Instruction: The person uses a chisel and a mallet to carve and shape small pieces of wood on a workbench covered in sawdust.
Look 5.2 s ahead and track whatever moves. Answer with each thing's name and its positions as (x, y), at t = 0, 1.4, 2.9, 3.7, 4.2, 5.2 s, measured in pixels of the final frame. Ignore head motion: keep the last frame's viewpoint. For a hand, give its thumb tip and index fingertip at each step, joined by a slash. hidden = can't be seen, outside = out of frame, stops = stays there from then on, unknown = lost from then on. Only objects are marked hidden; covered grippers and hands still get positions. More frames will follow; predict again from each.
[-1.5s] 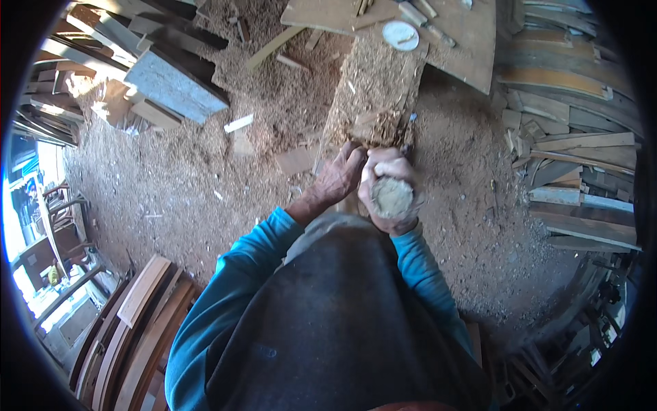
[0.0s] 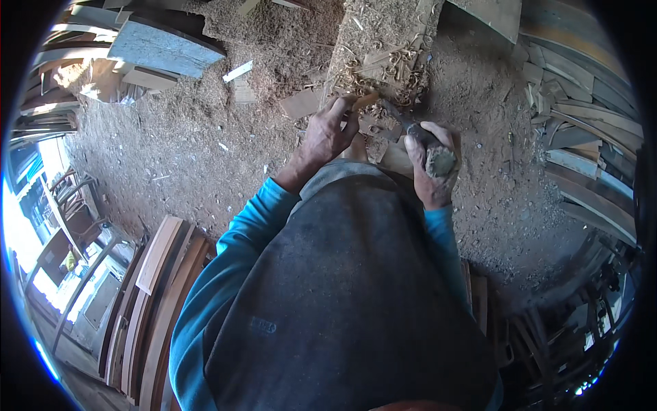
wide chisel with dark handle: (413, 130) (413, 167) (398, 176) (396, 173) (395, 167) (395, 173)
small thin wooden strip: (364, 101) (392, 110) (390, 105) stops
left hand: (356, 114)/(356, 99) (388, 129)/(393, 130) (384, 130)/(381, 114) (385, 134)/(385, 118) (386, 132)/(385, 117) (384, 128)/(384, 114)
right hand: (408, 136)/(423, 123) (407, 203)/(423, 177) (396, 205)/(407, 182) (393, 202)/(404, 179) (393, 193)/(404, 170) (396, 202)/(405, 180)

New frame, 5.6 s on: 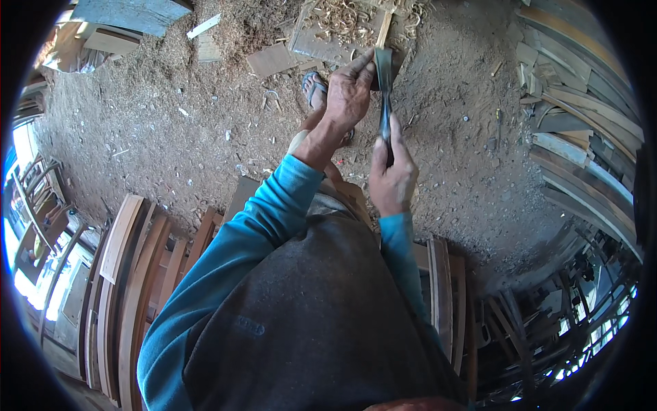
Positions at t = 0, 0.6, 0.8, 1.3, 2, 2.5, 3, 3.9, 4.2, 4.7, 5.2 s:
wide chisel with dark handle: (386, 106) (397, 107) (398, 106) (388, 114) (408, 93) (396, 126) (398, 116) (392, 114) (392, 116) (390, 124) (389, 128)
left hand: (372, 67)/(371, 54) (380, 65)/(382, 55) (377, 65)/(379, 55) (374, 68)/(374, 58) (380, 67)/(374, 57) (377, 68)/(377, 58) (384, 69)/(386, 61) (377, 68)/(380, 57) (376, 61)/(383, 59) (376, 67)/(378, 72) (371, 62)/(368, 54)
right hand: (380, 139)/(395, 112) (396, 140)/(410, 113) (394, 142)/(406, 117) (383, 147)/(398, 120) (403, 124)/(412, 100) (395, 157)/(409, 130) (399, 155)/(406, 128) (390, 153)/(400, 125) (389, 155)/(401, 129) (389, 163)/(402, 134) (385, 166)/(399, 137)

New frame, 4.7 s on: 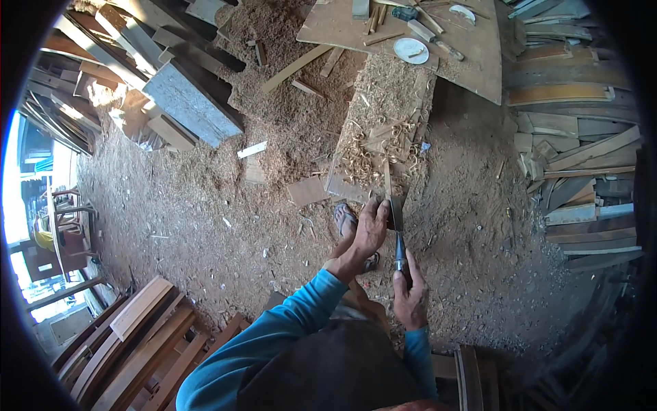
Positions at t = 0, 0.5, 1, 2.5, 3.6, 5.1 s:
wide chisel with dark handle: (399, 245) (399, 247) (397, 206) (397, 238) (401, 214) (430, 235)
left hand: (388, 201)/(391, 205) (385, 198)/(383, 190) (387, 198)/(388, 190) (386, 198)/(386, 191) (387, 198)/(384, 192) (388, 200)/(388, 199)
right hand: (400, 274)/(409, 251) (397, 277)/(408, 254) (397, 235)/(406, 214) (398, 259)/(408, 237) (401, 240)/(407, 221) (444, 260)/(419, 240)

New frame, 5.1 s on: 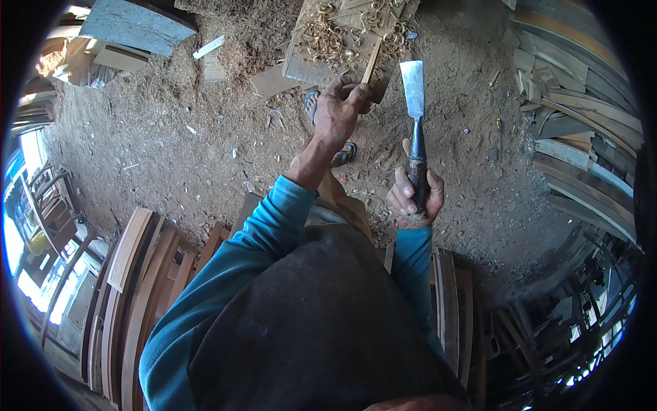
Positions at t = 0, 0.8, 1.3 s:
wide chisel with dark handle: (417, 134) (377, 134) (381, 88)
right hand: (434, 168)/(403, 139) (374, 167)/(386, 143) (376, 121)/(389, 99)

